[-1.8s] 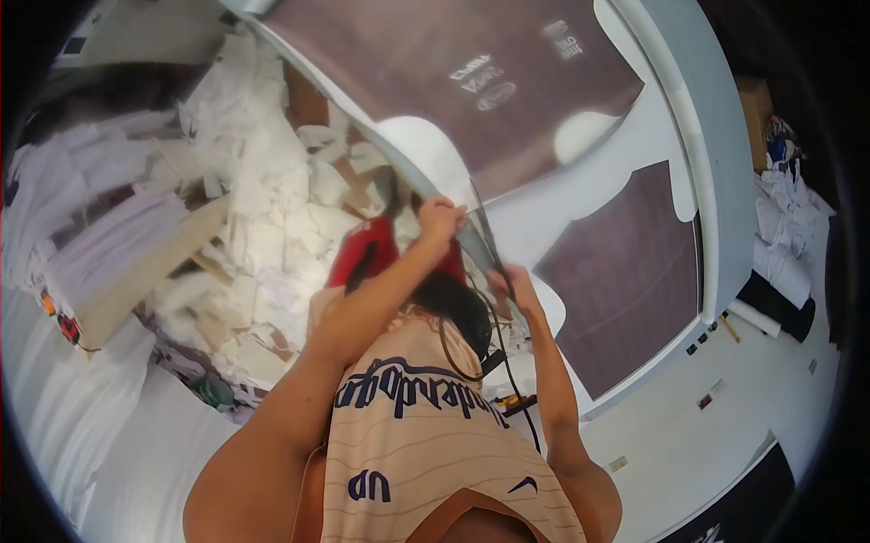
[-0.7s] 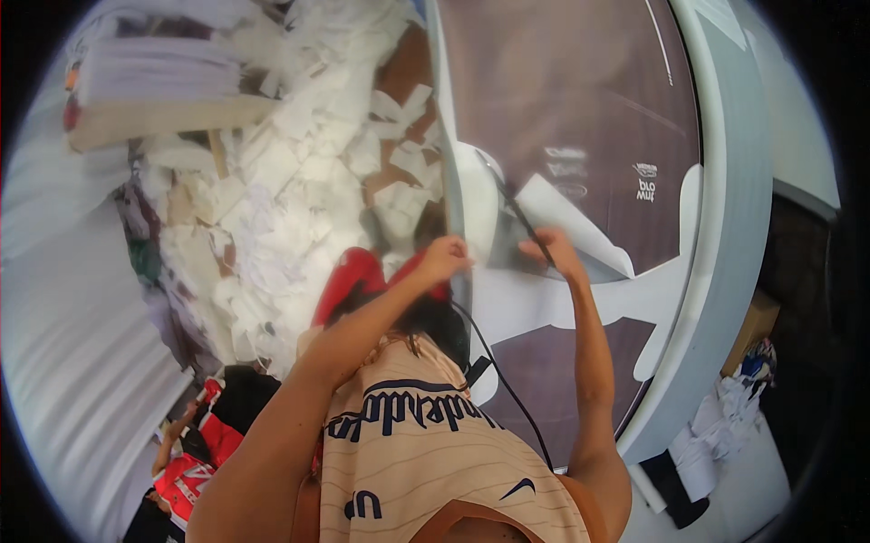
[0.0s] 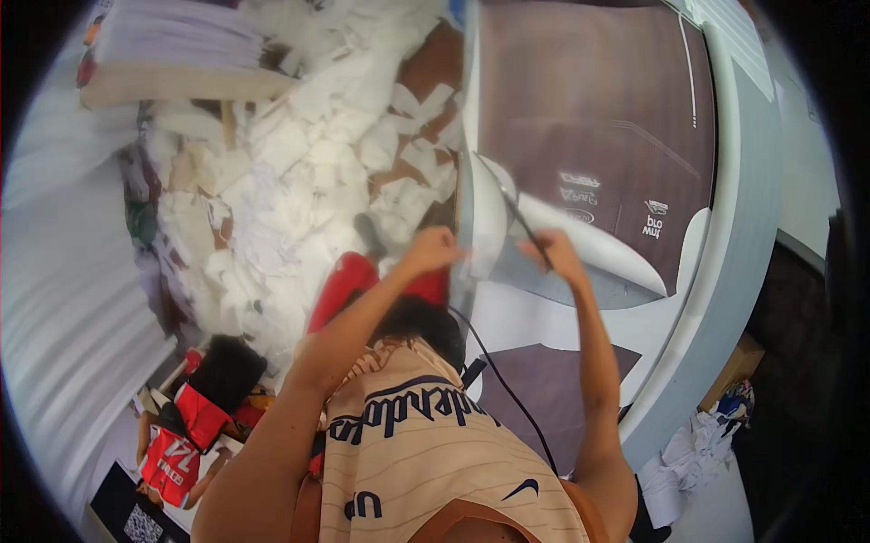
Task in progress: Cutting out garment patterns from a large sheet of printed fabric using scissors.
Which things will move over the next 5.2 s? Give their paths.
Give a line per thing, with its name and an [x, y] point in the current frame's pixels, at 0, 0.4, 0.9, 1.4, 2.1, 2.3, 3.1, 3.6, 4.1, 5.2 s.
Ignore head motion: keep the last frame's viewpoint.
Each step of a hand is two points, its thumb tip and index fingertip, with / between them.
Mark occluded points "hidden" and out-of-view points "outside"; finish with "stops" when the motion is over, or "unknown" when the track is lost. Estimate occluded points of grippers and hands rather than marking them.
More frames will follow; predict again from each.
large black scissors: [525, 227] [488, 243] [481, 223] [486, 194] [488, 107] [488, 90] [482, 23] [484, 14] [482, 4] [414, 28]
brown shirt panel with white logos: [591, 136] [596, 129] [597, 125] [600, 119] [620, 83] stops
narrow white offcut strip: [469, 217] [472, 196] [468, 184] [469, 172] [467, 176] [470, 175] [471, 161] [476, 158] [470, 144] hidden
left hand: [463, 251]/[451, 249] [481, 140]/[474, 143] [479, 146]/[477, 153] [478, 148]/[475, 156] [472, 153]/[474, 159] [474, 154]/[473, 160] [470, 162]/[474, 166] [476, 158]/[471, 163] [476, 156]/[470, 161] [380, 71]/[382, 67]
right hand: [518, 244]/[541, 257] [477, 249]/[481, 270] [466, 230]/[474, 253] [474, 201]/[477, 222] [474, 115]/[479, 141] [473, 93]/[484, 121] [466, 25]/[481, 50] [467, 14]/[485, 41] [464, 4]/[477, 28] [387, 39]/[416, 62]

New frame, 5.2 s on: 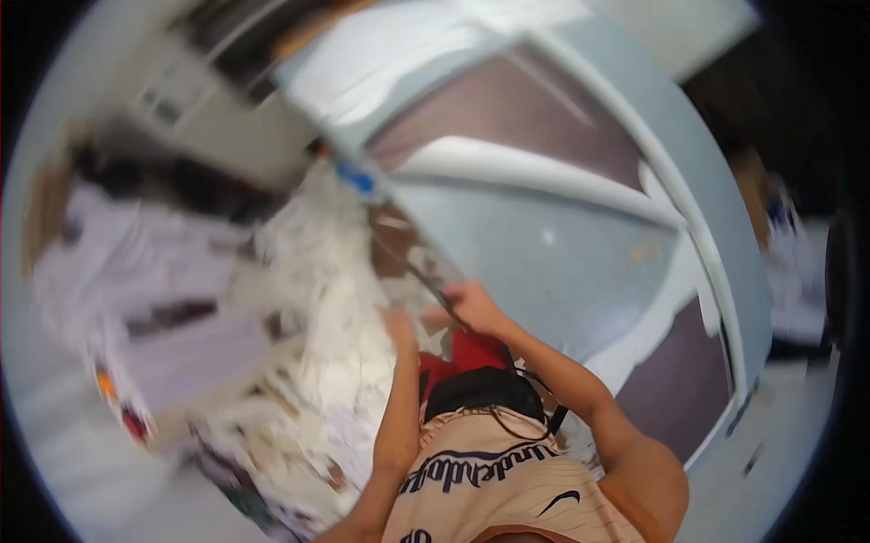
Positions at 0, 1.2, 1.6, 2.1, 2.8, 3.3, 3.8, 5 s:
large black scissors: [432, 288] [711, 286] [711, 284] [709, 278] [710, 276] [708, 270] [696, 255] [701, 251]
brown shirt panel with white logos: [517, 129] [669, 181] [669, 199] [665, 209] [663, 209] [661, 210] [664, 210] [654, 210]
left hand: [398, 306]/[394, 301] [682, 261]/[689, 227] [682, 271]/[685, 261] [674, 283]/[676, 284] [676, 284]/[678, 284] [678, 284]/[680, 284] [683, 284]/[686, 283] [687, 280]/[687, 278]
right hand: [428, 312]/[451, 309] [712, 297]/[714, 308] [715, 294]/[716, 304] [712, 292]/[716, 296] [716, 288]/[718, 295] [712, 281]/[716, 287] [697, 270]/[702, 278] [706, 265]/[711, 271]

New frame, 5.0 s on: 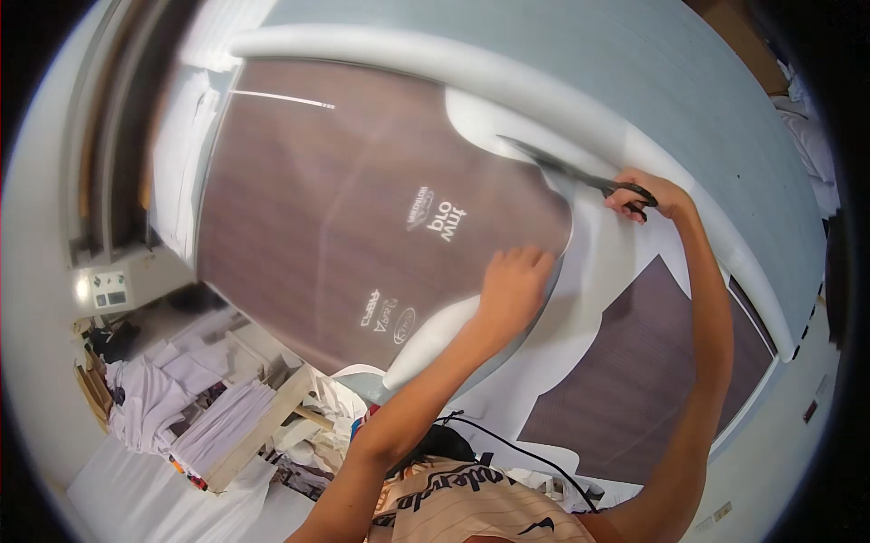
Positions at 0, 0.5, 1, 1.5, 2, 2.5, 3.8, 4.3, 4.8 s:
large black scissors: [587, 176] [593, 178] [562, 187] [486, 150] hidden hidden [511, 121] [502, 113] [452, 88]
brown shirt panel with white logos: [367, 210] [368, 213] [361, 214] [351, 217] [352, 221] [306, 207] [311, 183] stops
long white paper roll: [564, 106] [564, 106] [564, 106] [564, 106] [564, 106] [564, 106] [530, 71] [519, 61] [404, 20]
left hand: [544, 271]/[540, 270] [543, 268]/[543, 266] [539, 274]/[534, 274] [528, 278]/[522, 278] [527, 277]/[520, 280] [420, 122]/[411, 123] [410, 44]/[424, 25] [416, 39]/[432, 25] [324, 47]/[321, 37]
right hand: [606, 203]/[628, 209] [613, 204]/[636, 203] [573, 217]/[594, 225] [521, 211]/[519, 218] [497, 229]/[491, 208] [493, 222]/[480, 203] [524, 146]/[551, 151] [506, 136]/[533, 137] [459, 109]/[487, 108]

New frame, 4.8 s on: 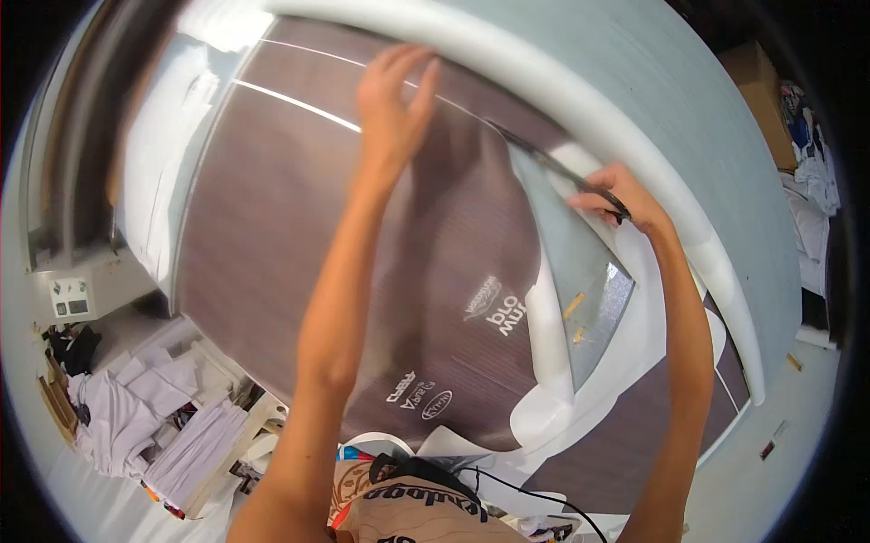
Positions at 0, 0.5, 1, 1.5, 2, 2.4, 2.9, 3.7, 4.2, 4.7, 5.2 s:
large black scissors: [568, 174] [516, 143] [436, 99] [363, 75] [305, 64] [289, 56] [461, 249] [568, 508] outside outside outside
brown shirt panel with white logos: [381, 265] [322, 258] [287, 251] [247, 249] [223, 255] [227, 256] [278, 288] outside hidden [614, 540] [614, 540]
left hand: [437, 68]/[433, 51] [366, 175]/[364, 161] [348, 189]/[341, 174] [322, 140]/[310, 125] [275, 175]/[266, 164] [267, 186]/[257, 177] [198, 233]/[188, 232] outside/[290, 540] outside outside outside/[543, 533]
right hand: [571, 202]/[601, 211] [523, 172]/[558, 177] [448, 130]/[484, 134] [375, 98]/[406, 99] [315, 81]/[341, 77] [295, 74]/[321, 71] [450, 290]/[466, 300] [550, 518]/[542, 518] outside outside outside

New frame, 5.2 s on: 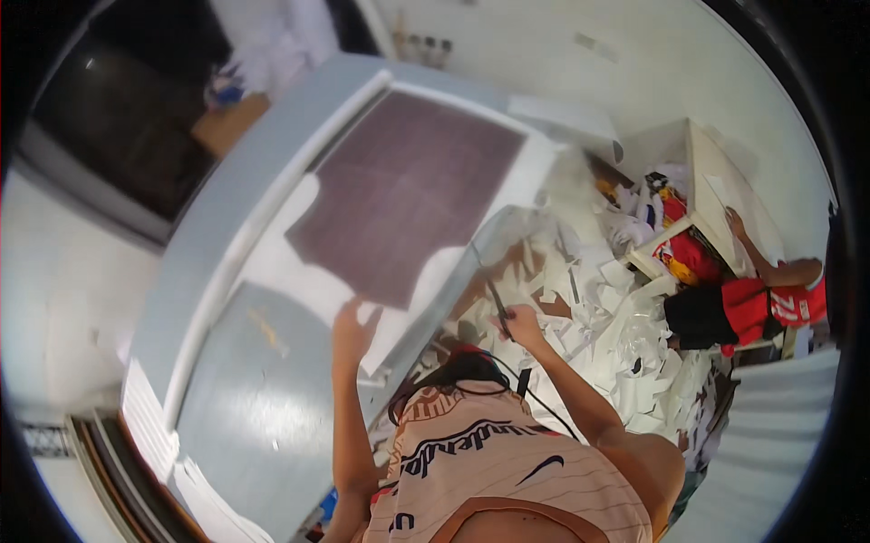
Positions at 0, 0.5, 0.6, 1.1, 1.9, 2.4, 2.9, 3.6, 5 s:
large black scissors: [495, 296] [442, 308] [460, 259] [526, 134] [540, 104] [562, 84] [544, 105] [530, 162] [549, 105]
brown shirt panel with white logos: [568, 125] [568, 125] [568, 125] [568, 125] [542, 120] [618, 118] [711, 111] hidden hidden
wide white offcut strip: [523, 183] [523, 183] [523, 183] [523, 183] [523, 183] [523, 183] [523, 183] [523, 183] [531, 165]
left hand: [383, 311]/[367, 297] [425, 301]/[421, 296] [466, 246]/[467, 251] [520, 134]/[516, 139] [542, 103]/[539, 108] [561, 81]/[558, 84] [545, 95]/[540, 97] [504, 154]/[509, 162] [545, 124]/[549, 123]
right hand: [490, 319]/[501, 329] [451, 332]/[457, 330] [481, 290]/[473, 280] [555, 143]/[550, 141] [541, 145]/[541, 133] [642, 111]/[643, 110] [697, 89]/[704, 87] [548, 170]/[548, 171] [561, 99]/[557, 97]

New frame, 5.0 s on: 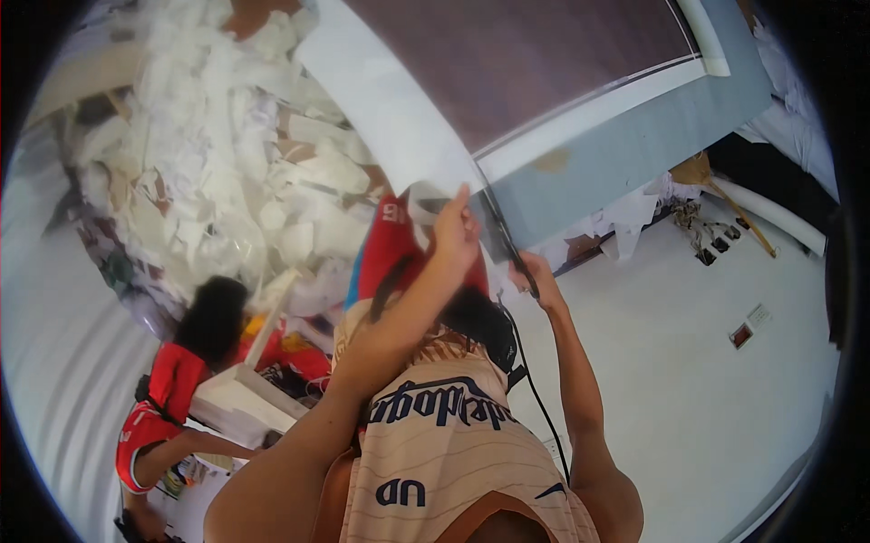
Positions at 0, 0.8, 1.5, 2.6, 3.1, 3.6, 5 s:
large black scissors: [507, 239] [498, 213] [468, 158] [444, 147] [403, 96] [345, 29] hidden
wide white offcut strip: [401, 115] [402, 125] [367, 91] [356, 89] [344, 80] [344, 82] [320, 99]
left hand: [461, 187]/[462, 200] [455, 194]/[455, 205] [395, 131]/[372, 126] [358, 99]/[349, 96] [354, 96]/[350, 92] [352, 107]/[347, 103] [330, 124]/[301, 133]
right hand: [503, 276]/[515, 275] [491, 240]/[506, 240] [455, 179]/[476, 183] [430, 167]/[451, 171] [385, 115]/[409, 118] [324, 42]/[355, 47] unknown

